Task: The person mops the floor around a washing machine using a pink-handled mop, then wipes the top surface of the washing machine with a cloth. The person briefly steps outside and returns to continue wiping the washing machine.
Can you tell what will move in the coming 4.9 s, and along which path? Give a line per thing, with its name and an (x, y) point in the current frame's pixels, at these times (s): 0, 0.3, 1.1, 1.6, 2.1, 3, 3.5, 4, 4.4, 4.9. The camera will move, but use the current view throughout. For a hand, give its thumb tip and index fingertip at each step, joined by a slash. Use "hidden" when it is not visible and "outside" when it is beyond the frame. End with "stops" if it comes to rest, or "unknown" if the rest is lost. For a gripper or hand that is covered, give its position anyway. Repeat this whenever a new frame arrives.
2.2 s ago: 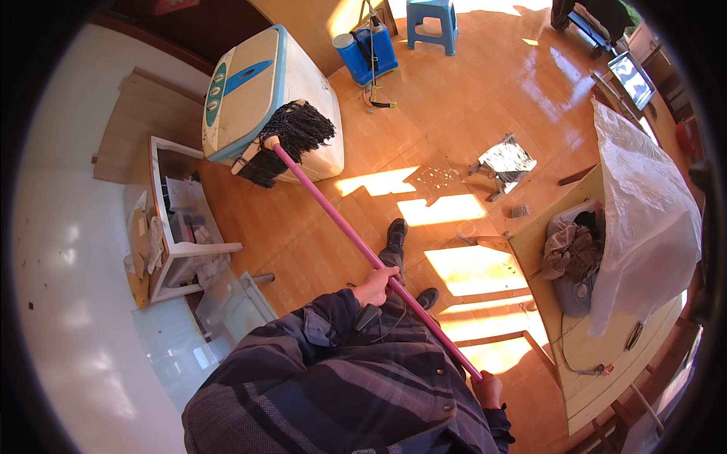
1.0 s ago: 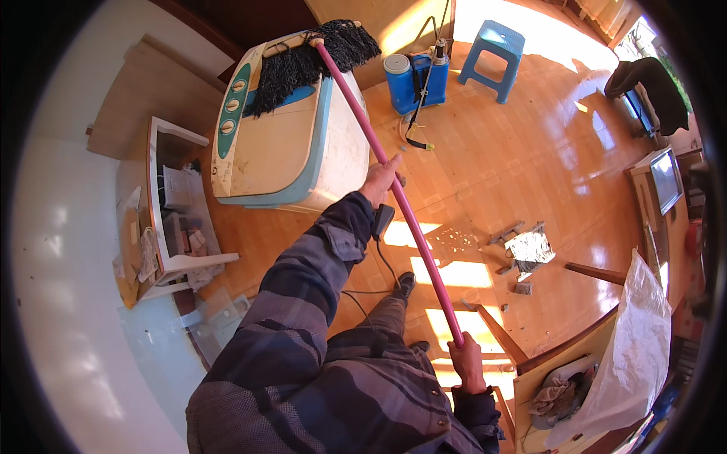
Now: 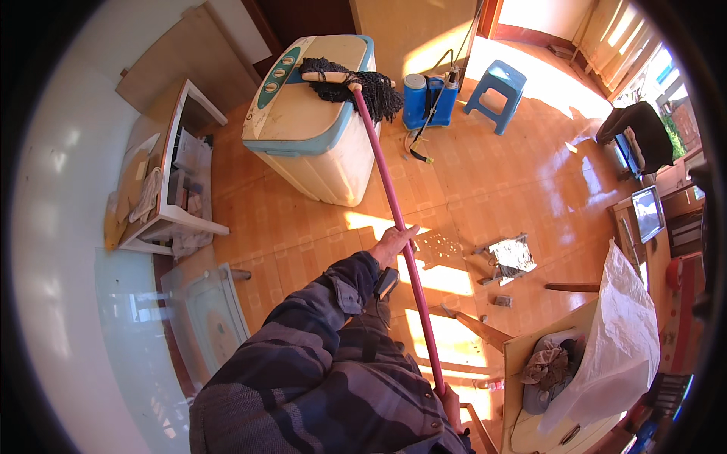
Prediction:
pink-handled mop with black strings: (389, 191) (382, 231) (345, 244) (316, 237) (287, 252) (373, 277) (406, 217) (433, 174) (433, 137) (423, 125)
left hand: (417, 226)/(412, 239) (419, 284)/(413, 297) (398, 311)/(393, 315) (358, 271)/(354, 283) (320, 269)/(316, 283) (415, 332)/(414, 340) (437, 257)/(434, 264) (440, 192)/(437, 198) (432, 156)/(429, 159) (415, 135)/(409, 138)
right hand: (433, 391)/(436, 392) (441, 427)/(444, 424) (462, 437)/(464, 433) (466, 403)/(466, 399) (435, 390)/(436, 389) (473, 453)/(474, 452) (490, 429)/(491, 429) (522, 357)/(525, 357) (522, 287)/(524, 287) (471, 192)/(477, 182)

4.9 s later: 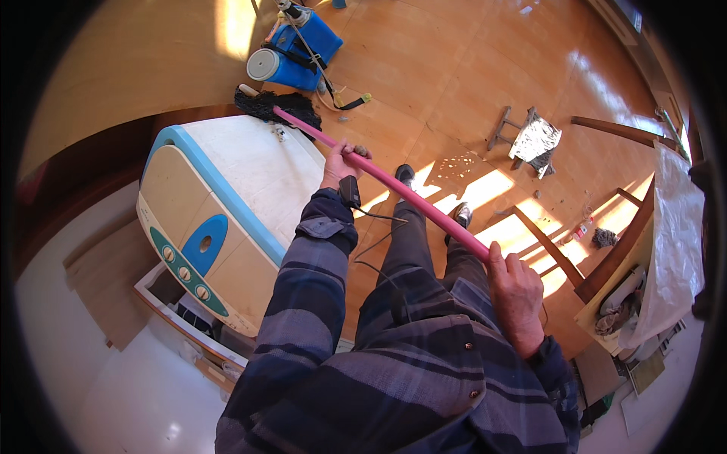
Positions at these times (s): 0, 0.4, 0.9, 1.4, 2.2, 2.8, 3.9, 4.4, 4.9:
pink-handled mop with black strings: (352, 157) (357, 156) (403, 208) (432, 260) (377, 185) (434, 269) (386, 183) (366, 171) (414, 221)
left hand: (343, 136)/(343, 151) (358, 140)/(359, 153) (421, 197)/(427, 207) (484, 263)/(487, 274) (394, 166)/(397, 178) (461, 261)/(463, 269) (399, 176)/(402, 184) (387, 167)/(387, 176) (431, 206)/(434, 216)
right hand: (498, 267)/(497, 247) (506, 260)/(511, 257) (571, 307)/(578, 315) (596, 328)/(601, 335) (577, 291)/(583, 299) (612, 333)/(614, 339) (524, 293)/(530, 289) (494, 287)/(498, 280) (566, 332)/(571, 326)

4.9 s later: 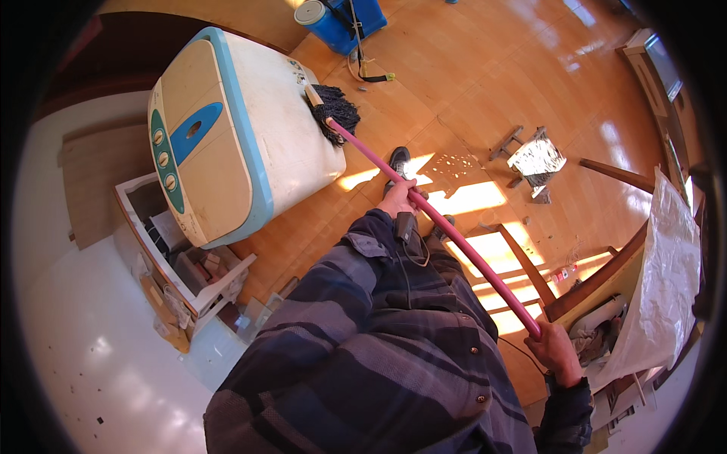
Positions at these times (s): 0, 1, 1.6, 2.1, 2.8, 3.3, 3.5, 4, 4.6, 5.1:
pink-handled mop with black strings: (392, 174) (407, 201) (395, 173) (399, 186) (388, 223) (365, 240) (371, 241) (398, 219) (399, 221) (387, 228)
left hand: (415, 177)/(415, 186) (477, 268)/(479, 270) (409, 171)/(411, 177) (399, 167)/(397, 173) (426, 270)/(429, 277) (417, 313)/(422, 316) (411, 295)/(414, 299) (422, 244)/(424, 250) (428, 252)/(429, 259) (432, 276)/(433, 282)
right hand: (527, 341)/(535, 337) (613, 371)/(613, 367) (547, 321)/(555, 315) (544, 329)/(548, 333) (535, 392)/(540, 396) (512, 394)/(516, 394) (500, 399)/(503, 400) (489, 360)/(496, 362) (489, 362)/(496, 360) (491, 374)/(498, 371)

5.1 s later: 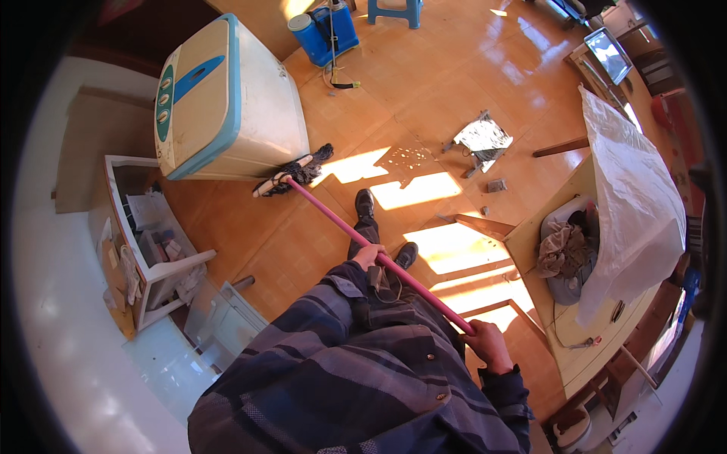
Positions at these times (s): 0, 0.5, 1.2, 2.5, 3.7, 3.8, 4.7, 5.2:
pink-handled mop with black strings: (345, 227) (380, 206) (450, 158) (313, 96) stops
gray-brown wiping cloth: (559, 250) (559, 250) (559, 250) (558, 244) (343, 91) (326, 88) (202, 110) (200, 125)
left hand: (384, 243)/(385, 250) (406, 212)/(408, 217) (467, 173)/(471, 184) (312, 246)/(318, 253) (273, 269)/(280, 272) (275, 275)/(283, 278) (310, 294)/(320, 294) (232, 272)/(238, 277)
right hand: (462, 336)/(470, 333) (513, 296)/(519, 297) (601, 311)/(607, 303) (551, 249)/(571, 230) (345, 80)/(345, 74) (324, 75)/(324, 71) (216, 97)/(208, 89) (210, 127)/(198, 120)

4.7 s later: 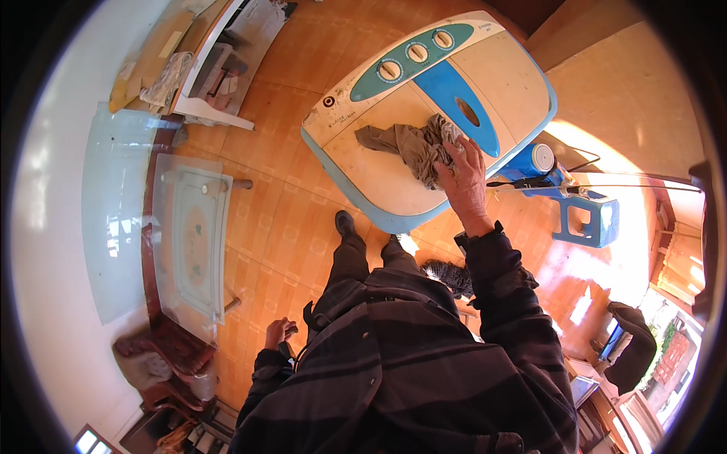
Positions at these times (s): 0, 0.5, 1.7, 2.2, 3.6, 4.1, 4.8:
gray-brown wiping cloth: (418, 145) (396, 142) (386, 115) (352, 155) (392, 202) (336, 148) (414, 283)
left hand: (285, 316)/(291, 321) (250, 228)/(250, 236) (327, 130)/(323, 125) (325, 129)/(322, 125) (316, 127)/(313, 124) (316, 125)/(313, 119) (323, 124)/(314, 129)
right hand: (440, 166)/(449, 144) (396, 158)/(401, 135) (383, 123)/(388, 105) (359, 165)/(358, 144) (376, 215)/(384, 193) (321, 157)/(319, 134) (405, 289)/(399, 290)

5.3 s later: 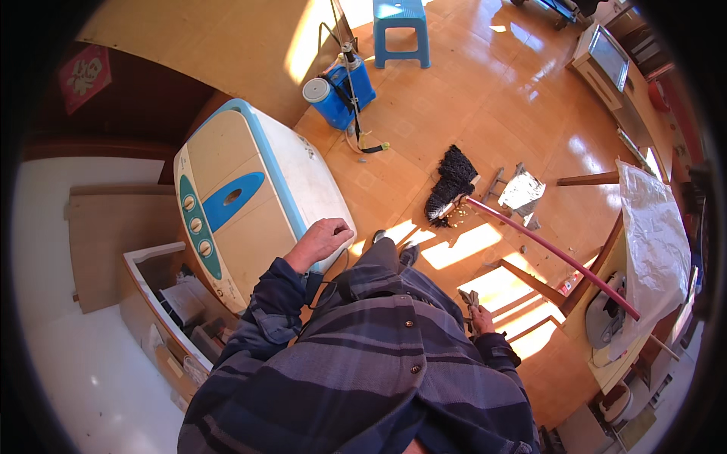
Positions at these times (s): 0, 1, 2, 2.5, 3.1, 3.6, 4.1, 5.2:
gray-brown wiping cloth: (470, 304) hidden (548, 83) (626, 130) hidden hidden hidden hidden
left hand: (351, 233)/(347, 234) (341, 169)/(343, 181) (394, 32)/(389, 35) outside (446, 33)/(442, 37) (448, 10)/(447, 15) (437, 34)/(447, 41) (459, 17)/(463, 23)
right hand: (471, 307)/(471, 307) (514, 175)/(516, 185) (550, 85)/(549, 94) (625, 130)/(629, 141) (631, 213)/(639, 222) (615, 116)/(617, 125) (541, 11)/(542, 17) outside

